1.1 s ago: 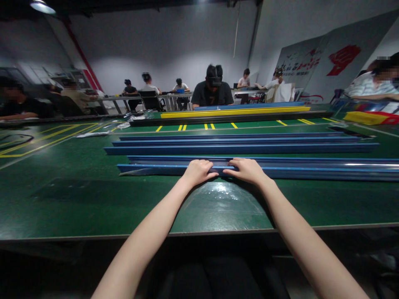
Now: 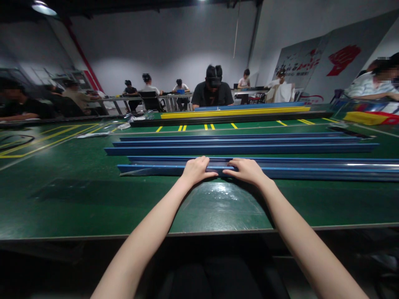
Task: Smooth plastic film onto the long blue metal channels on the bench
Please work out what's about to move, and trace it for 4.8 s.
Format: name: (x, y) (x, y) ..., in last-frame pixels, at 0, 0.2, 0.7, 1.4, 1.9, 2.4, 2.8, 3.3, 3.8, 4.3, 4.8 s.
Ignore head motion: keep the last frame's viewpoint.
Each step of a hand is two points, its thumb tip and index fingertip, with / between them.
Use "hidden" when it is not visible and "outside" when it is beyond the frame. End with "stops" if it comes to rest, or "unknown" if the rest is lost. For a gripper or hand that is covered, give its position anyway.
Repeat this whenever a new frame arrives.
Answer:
long blue metal channel with clear film: (277, 169) (277, 169) (277, 169) (278, 169) (285, 169) (296, 168) (296, 168) (304, 169) stops
left hand: (218, 175)/(207, 166) (217, 174)/(206, 165) (217, 174)/(208, 165) (216, 172)/(208, 168) (214, 171)/(208, 169) (213, 170)/(206, 169) (213, 170)/(206, 170) (215, 171)/(206, 169) (212, 173)/(202, 169) (211, 172)/(200, 169) (210, 172)/(199, 169)
right hand: (224, 171)/(228, 168) (224, 171)/(228, 168) (224, 171)/(228, 169) (222, 170)/(226, 170) (229, 169)/(235, 171) (239, 168)/(245, 171) (223, 170)/(226, 168) (233, 169)/(238, 170) stops

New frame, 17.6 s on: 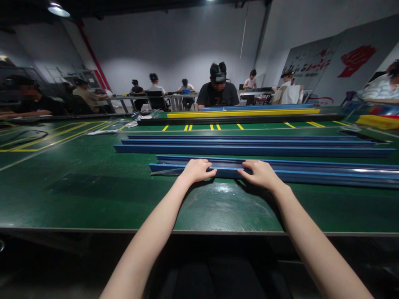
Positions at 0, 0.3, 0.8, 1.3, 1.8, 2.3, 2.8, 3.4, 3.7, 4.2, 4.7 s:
long blue metal channel with clear film: (315, 173) (315, 173) (315, 173) (316, 174) (311, 172) (303, 171) (300, 165) (285, 163) (279, 161) (268, 159) (266, 159)
left hand: (216, 170)/(209, 170) (216, 170)/(209, 170) (216, 170)/(209, 170) (219, 172)/(212, 171) (219, 172)/(210, 171) (214, 175)/(206, 171) (212, 172)/(204, 169) (191, 173)/(187, 168) (189, 173)/(182, 171) (178, 171)/(175, 172) (177, 171)/(172, 171)
right hand: (239, 170)/(243, 173) (233, 171)/(238, 172) (232, 169)/(239, 173) (236, 170)/(243, 174) (233, 171)/(237, 174) (227, 173)/(232, 174) (226, 170)/(231, 170) (222, 171)/(226, 171) (208, 169)/(213, 171) (199, 169)/(203, 171) (194, 170)/(195, 169)

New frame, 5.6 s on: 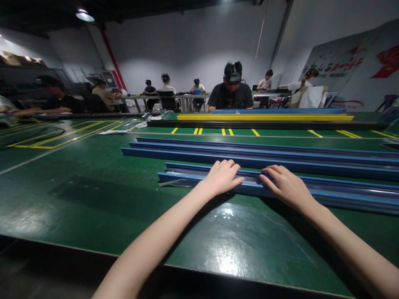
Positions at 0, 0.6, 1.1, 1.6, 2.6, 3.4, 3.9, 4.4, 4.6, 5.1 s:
long blue metal channel with clear film: (344, 194) (354, 194) (316, 187) (294, 184) (270, 181) (244, 176) (228, 173) (228, 170) (228, 168) (224, 162)
left hand: (244, 179)/(240, 170) (250, 173)/(244, 172) (215, 166)/(213, 168) (230, 165)/(228, 168) (212, 163)/(208, 168) (222, 167)/(218, 169) (199, 162)/(200, 161) (200, 159)/(200, 157) (200, 158)/(199, 156) (197, 153)/(198, 152)
right hand: (261, 178)/(260, 175) (265, 177)/(263, 175) (282, 172)/(282, 176) (262, 168)/(263, 174) (295, 173)/(294, 178) (251, 172)/(251, 170) (266, 169)/(265, 161) (261, 166)/(262, 162) (260, 164)/(263, 163) (255, 157)/(258, 158)

